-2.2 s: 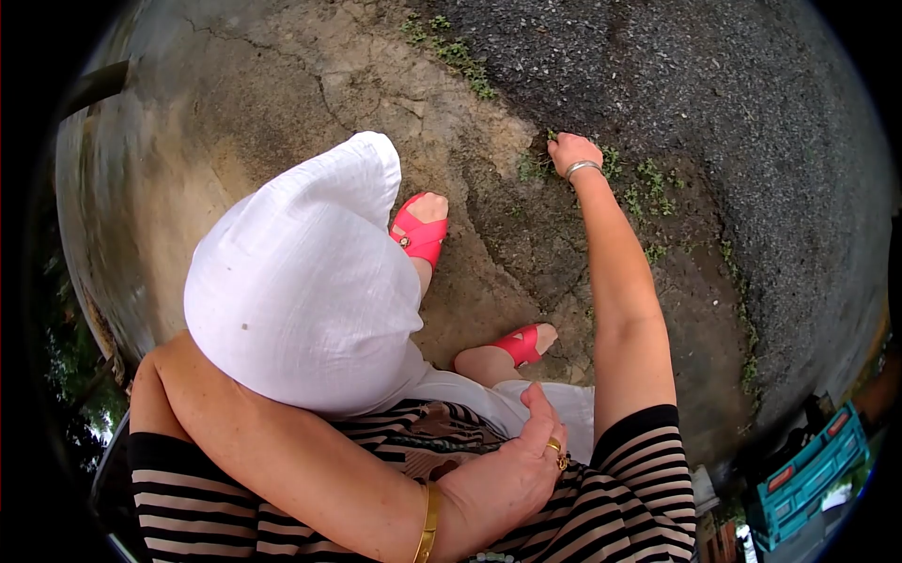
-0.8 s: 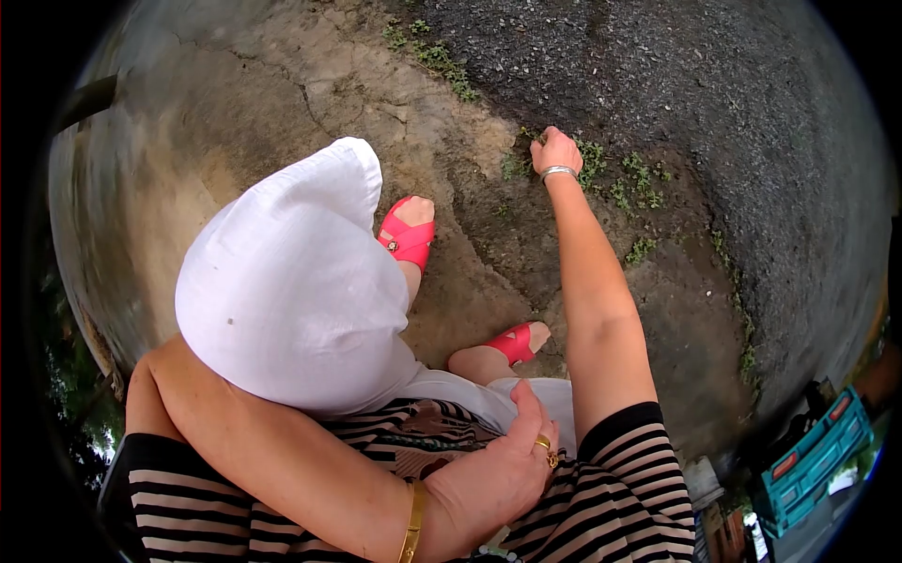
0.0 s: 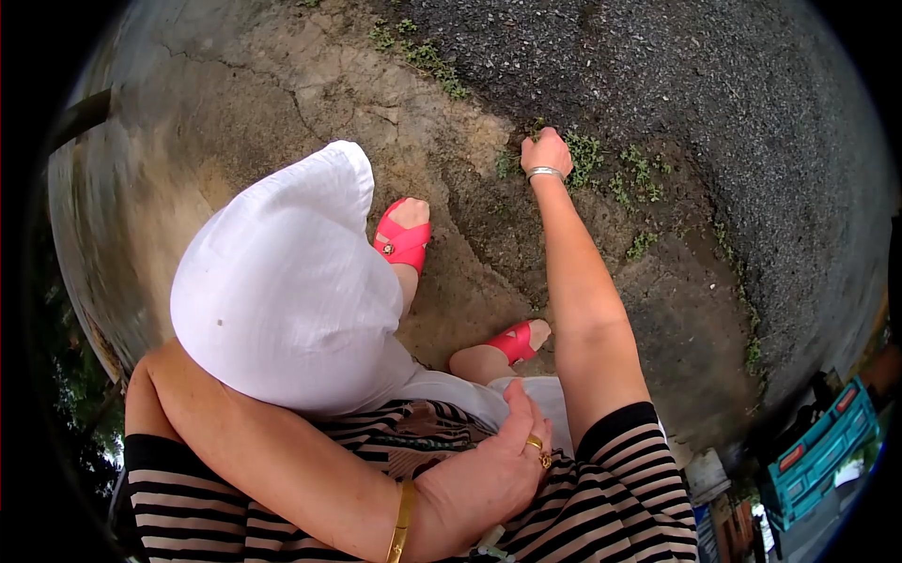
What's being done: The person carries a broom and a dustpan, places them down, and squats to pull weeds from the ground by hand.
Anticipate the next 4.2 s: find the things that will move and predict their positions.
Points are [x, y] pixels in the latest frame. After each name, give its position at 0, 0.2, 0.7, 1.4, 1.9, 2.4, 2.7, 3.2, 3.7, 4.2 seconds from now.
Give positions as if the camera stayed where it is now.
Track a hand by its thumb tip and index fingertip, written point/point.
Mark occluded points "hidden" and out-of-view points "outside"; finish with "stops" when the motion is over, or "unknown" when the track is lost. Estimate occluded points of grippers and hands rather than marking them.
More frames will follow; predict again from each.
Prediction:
small green weed tuft: [536, 134] [531, 124] [520, 125] [523, 127] [522, 125] [532, 130] [558, 150] [536, 133] [523, 131] [521, 132]
left hand: [520, 459]/[529, 416] [526, 460]/[529, 415] [530, 460]/[534, 411] [523, 452]/[528, 404] [527, 453]/[534, 404] [521, 457]/[526, 408] [512, 480]/[538, 437] [504, 473]/[522, 428] [506, 459]/[513, 410] [516, 461]/[523, 410]
right hand: [529, 140]/[542, 142] [532, 136]/[542, 137] [532, 135]/[537, 136] [534, 133]/[541, 135] [531, 133]/[538, 139] [528, 133]/[539, 141] [547, 147]/[554, 146] [530, 136]/[542, 141] stops

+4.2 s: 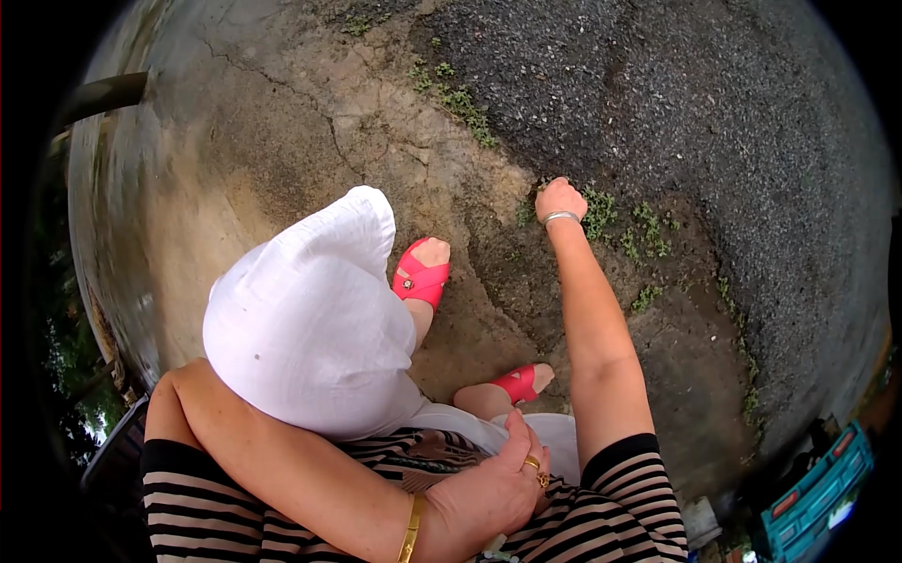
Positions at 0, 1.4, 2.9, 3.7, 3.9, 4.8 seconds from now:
small green weed tuft: [543, 184] [578, 242] hidden hidden hidden hidden
left hand: [520, 485]/[530, 441] [528, 496]/[540, 458] [529, 492]/[545, 460] [527, 470]/[548, 437] [526, 467]/[542, 430] [420, 131]/[431, 109]
right hand: [553, 190]/[561, 192] [580, 219]/[581, 222] [570, 227]/[579, 221] [556, 198]/[566, 210] [556, 195]/[576, 202] [555, 199]/[572, 194]

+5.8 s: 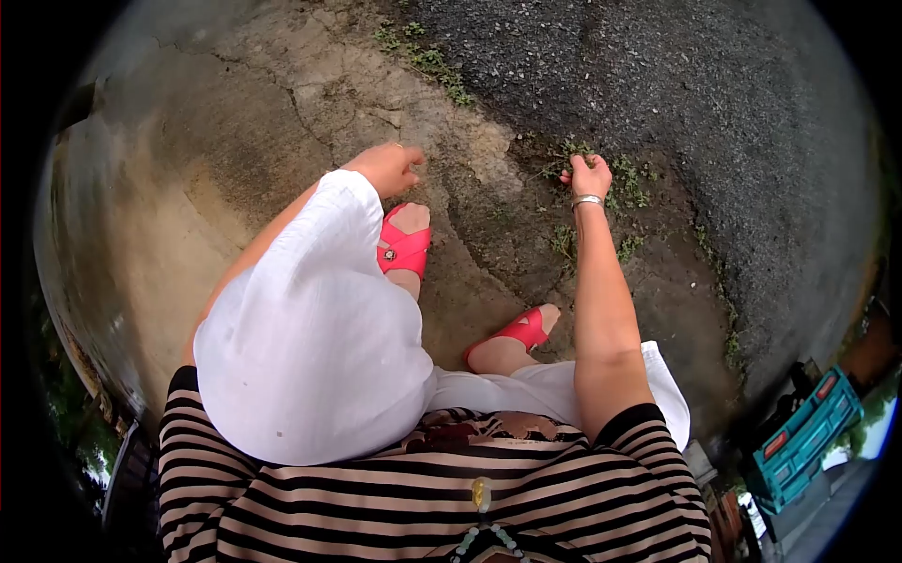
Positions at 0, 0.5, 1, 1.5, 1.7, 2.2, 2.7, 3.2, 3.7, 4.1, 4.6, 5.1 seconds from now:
leafy green weed clump: [572, 152] [572, 152] [572, 152] [572, 152] [572, 152] [572, 155] [570, 154] [569, 171] [565, 165] stops
left hand: [416, 181]/[419, 163] [422, 191]/[426, 173] [423, 193]/[428, 178] [420, 198]/[423, 182] [422, 200]/[425, 184] [421, 201]/[425, 186] [417, 204]/[422, 190] [416, 204]/[421, 190] [417, 204]/[423, 189] [417, 203]/[423, 188] [412, 202]/[418, 186] [411, 203]/[415, 188]
right hand: [572, 155]/[576, 158] [538, 157]/[552, 154] [530, 152]/[542, 156] [577, 167]/[593, 170] [564, 166]/[587, 168] [563, 164]/[580, 158] [563, 157]/[580, 155] [577, 171]/[583, 161] [564, 166]/[581, 163] stops

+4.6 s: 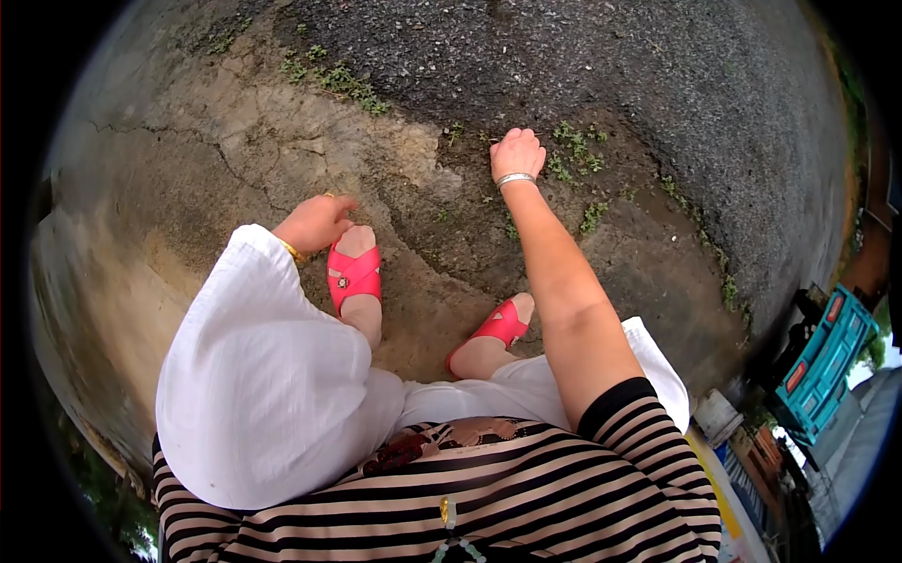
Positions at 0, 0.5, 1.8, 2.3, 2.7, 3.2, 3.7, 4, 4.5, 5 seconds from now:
leafy green weed clump: [496, 142] [499, 144] [502, 167] [518, 173] [504, 159] [505, 154] [502, 158] [506, 157] [505, 166] [502, 158]
right hand: [499, 145]/[513, 142] [503, 144]/[513, 143] [507, 149]/[519, 157] [533, 144]/[535, 145] [508, 146]/[525, 151] stops

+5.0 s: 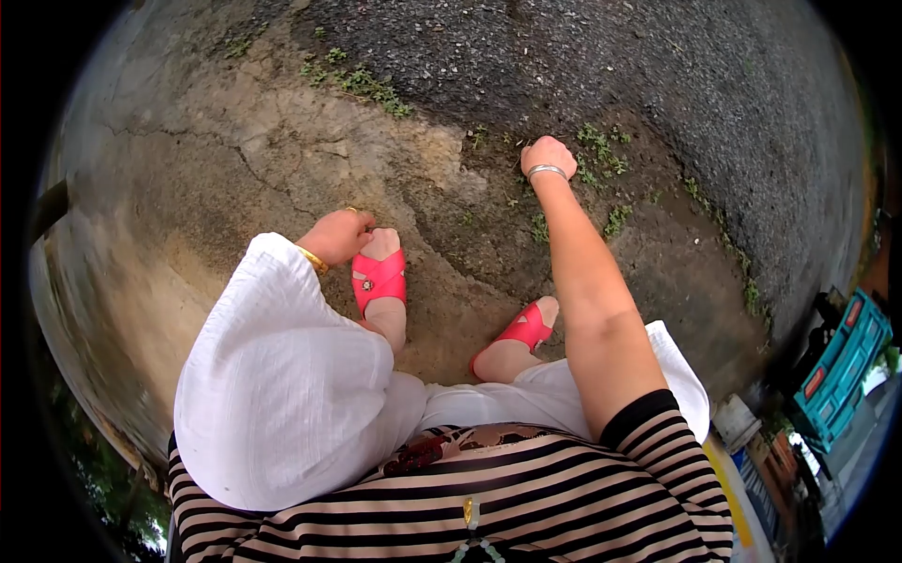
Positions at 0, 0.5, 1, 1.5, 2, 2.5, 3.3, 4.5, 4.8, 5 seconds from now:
leafy green weed clump: [527, 160] [529, 173] [532, 179] [531, 208] [525, 201] stops
sprawling green weed bunch: [389, 99] [389, 99] [389, 99] [389, 99] [389, 99] [389, 99] [389, 99] [357, 83] stops
left hand: [368, 240]/[369, 228] [361, 238]/[362, 225] [366, 234]/[367, 222] [366, 234]/[368, 222] [362, 238]/[366, 224] [364, 236]/[364, 224] [337, 259]/[336, 247] [327, 286]/[324, 273] stops
right hand: [534, 149]/[543, 156] [533, 149]/[548, 153] [542, 167]/[558, 165] [517, 194]/[536, 188] [537, 165]/[548, 156] [546, 160]/[556, 157] [399, 85]/[385, 73] [363, 89]/[361, 88] [368, 88]/[368, 86] [371, 92]/[370, 90]

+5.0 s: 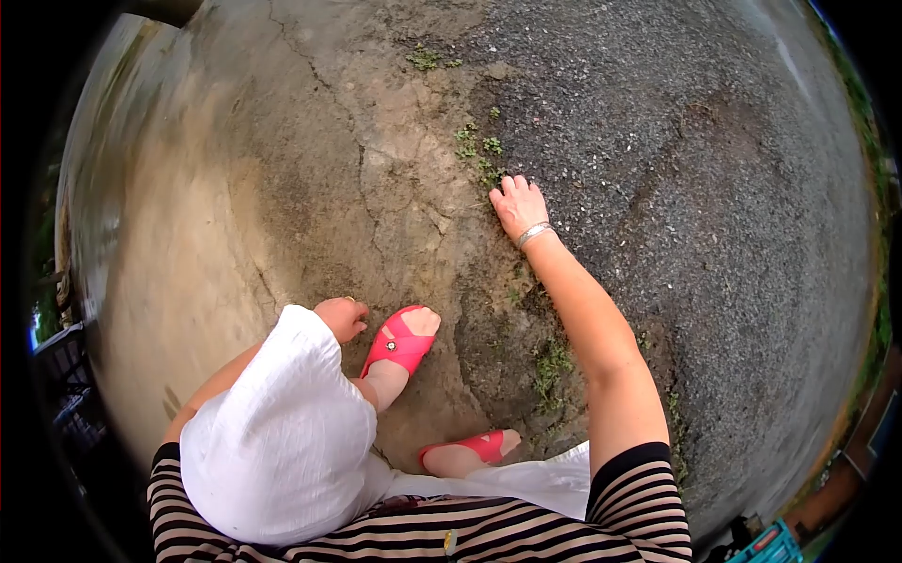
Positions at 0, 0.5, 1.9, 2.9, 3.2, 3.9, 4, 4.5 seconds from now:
sprawling green weed bunch: [493, 179] [489, 182] [498, 191] [491, 183] [487, 186] [486, 192] [483, 190] [496, 265]
left hand: [362, 327]/[363, 316] [364, 329]/[366, 316] [365, 327]/[366, 315] [360, 315]/[364, 305] [349, 278]/[353, 270] [316, 228]/[299, 190] [319, 229]/[301, 191] unknown
right hand: [502, 204]/[502, 200] [498, 206]/[499, 205] [508, 199]/[507, 195] [497, 197]/[501, 194] [495, 196]/[501, 193] [496, 198]/[501, 198] [481, 206]/[483, 208] [510, 245]/[504, 230]

